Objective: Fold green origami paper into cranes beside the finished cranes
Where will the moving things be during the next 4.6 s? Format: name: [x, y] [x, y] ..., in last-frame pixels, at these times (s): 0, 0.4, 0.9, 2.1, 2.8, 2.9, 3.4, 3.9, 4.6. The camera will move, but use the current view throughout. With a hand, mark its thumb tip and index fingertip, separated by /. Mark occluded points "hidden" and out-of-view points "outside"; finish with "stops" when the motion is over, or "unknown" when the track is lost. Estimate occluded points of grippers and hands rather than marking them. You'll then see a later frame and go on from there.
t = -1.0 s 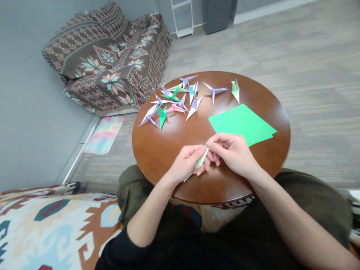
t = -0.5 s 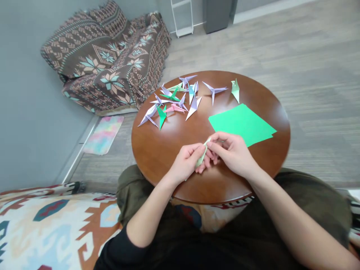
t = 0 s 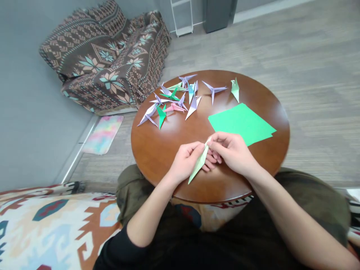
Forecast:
left hand: [211, 144]/[211, 158] [212, 145]/[211, 157] [211, 145]/[208, 149] [215, 148]/[205, 153] [213, 147]/[214, 159] [211, 146]/[213, 160] [208, 148]/[210, 158] [204, 156]/[203, 168] [203, 159]/[201, 163]
right hand: [205, 143]/[209, 149] [204, 143]/[209, 148] [202, 143]/[209, 148] [205, 141]/[211, 147] [203, 144]/[210, 146] [203, 143]/[210, 146] [207, 141]/[213, 145] [204, 153]/[205, 156] [204, 157]/[205, 160]

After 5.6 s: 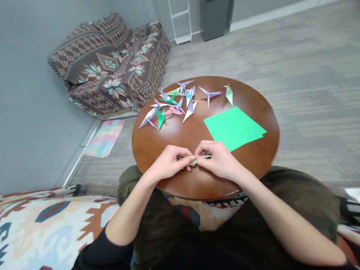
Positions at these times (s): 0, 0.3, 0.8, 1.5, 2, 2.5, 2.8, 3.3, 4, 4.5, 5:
pale green partly folded origami crane: [194, 160] [188, 156] [195, 153] [200, 148] [204, 148] [196, 147] stops
left hand: [198, 159]/[194, 167] [190, 156]/[188, 163] [202, 150]/[203, 154] [203, 145]/[202, 147] [204, 146]/[199, 148] [198, 146]/[194, 145] [197, 146]/[195, 144] [194, 143]/[191, 143] [193, 145]/[193, 142] [196, 145]/[194, 145] [199, 147]/[199, 148]
right hand: [195, 158]/[197, 162] [203, 153]/[203, 155] [194, 146]/[202, 150] [197, 144]/[203, 148] [203, 140]/[202, 145] [198, 147]/[200, 148] [199, 145]/[200, 146] [195, 148]/[197, 144] [201, 144]/[199, 145] [201, 146]/[200, 150] [198, 147]/[201, 150]

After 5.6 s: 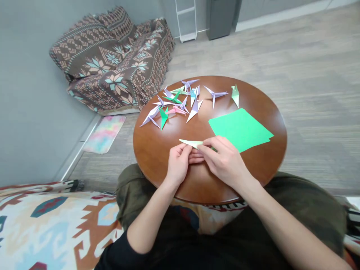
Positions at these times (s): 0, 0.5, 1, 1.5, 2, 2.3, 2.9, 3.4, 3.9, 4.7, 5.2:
pale green partly folded origami crane: [196, 144] [199, 147] [202, 148] [203, 147] [204, 147] [206, 153] [196, 148] [199, 151] [208, 155] [202, 162] [202, 161]
left hand: [196, 143]/[198, 149] [199, 146]/[200, 148] [205, 149]/[197, 139] [208, 154]/[202, 148] [206, 150]/[197, 148] [211, 159]/[201, 146] [202, 150]/[195, 149] [199, 150]/[186, 139] [216, 165]/[210, 156] [210, 160]/[212, 168] [212, 158]/[212, 165]
right hand: [203, 150]/[198, 151] [202, 150]/[204, 152] [203, 149]/[204, 152] [201, 149]/[204, 148] [204, 146]/[216, 135] [199, 150]/[209, 157] [198, 155]/[204, 154] [200, 154]/[211, 144] [205, 151]/[214, 137] [207, 151]/[210, 153] [205, 145]/[210, 150]

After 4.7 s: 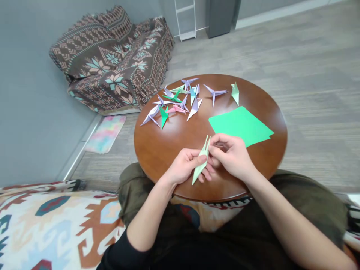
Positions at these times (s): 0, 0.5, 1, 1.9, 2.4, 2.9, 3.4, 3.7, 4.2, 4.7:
pale green partly folded origami crane: [202, 160] [202, 159] [203, 160] [204, 160] [202, 155] [205, 157] [204, 157] [206, 158] [207, 158] [207, 146]
left hand: [210, 158]/[212, 166] [212, 156]/[212, 163] [215, 158]/[214, 165] [216, 157]/[214, 164] [211, 151]/[212, 158] [215, 159]/[215, 162] [214, 157]/[214, 160] [216, 159]/[218, 162] [217, 157]/[217, 161] [213, 153]/[214, 158]
right hand: [207, 149]/[210, 151] [205, 143]/[210, 148] [202, 153]/[210, 154] [204, 145]/[214, 151] [212, 135]/[209, 144] [209, 140]/[214, 146] [202, 151]/[208, 151] stops

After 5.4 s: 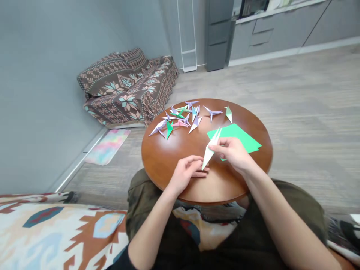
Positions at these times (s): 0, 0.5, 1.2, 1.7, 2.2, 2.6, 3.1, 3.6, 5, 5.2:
pale green partly folded origami crane: [210, 150] [199, 153] [204, 162] [203, 165] [200, 165] [201, 165] [200, 166] [200, 166] [200, 164] [204, 161]
left hand: [205, 162]/[206, 162] [207, 163]/[203, 166] [202, 167]/[202, 164] [201, 167]/[202, 162] [199, 164]/[198, 160] [198, 162]/[196, 162] [200, 164]/[196, 162] [201, 164]/[198, 162] [201, 163]/[195, 157] [186, 156]/[199, 159]
right hand: [207, 146]/[215, 152] [194, 158]/[204, 162] [200, 155]/[208, 167] [203, 158]/[209, 150] [202, 165]/[198, 160] [201, 168]/[196, 162] [199, 165]/[198, 163] [200, 163]/[203, 163] [201, 162]/[204, 155] [208, 159]/[205, 160]

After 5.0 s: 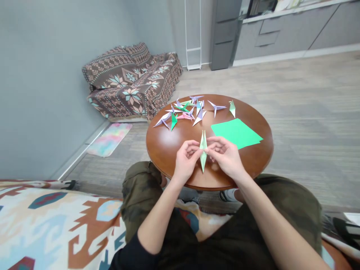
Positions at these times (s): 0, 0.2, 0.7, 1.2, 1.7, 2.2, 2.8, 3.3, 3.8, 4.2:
pale green partly folded origami crane: [204, 151] [208, 148] [203, 147] [205, 158] [205, 159] [205, 159] [206, 150] [204, 152] [208, 150] [206, 150]
left hand: [205, 150]/[198, 146] [191, 142]/[202, 147] [205, 152]/[203, 148] [205, 153]/[204, 152] [206, 153]/[200, 147] [204, 151]/[203, 154] [201, 148]/[199, 146] [199, 147]/[196, 151] [211, 155]/[208, 152] [209, 153]/[208, 152]
right hand: [205, 149]/[207, 143] [211, 146]/[209, 147] [205, 150]/[206, 149] [206, 153]/[207, 153] [205, 152]/[208, 149] [203, 153]/[207, 156] [203, 151]/[206, 155] [201, 153]/[204, 157] [205, 148]/[215, 144] [204, 150]/[206, 150]

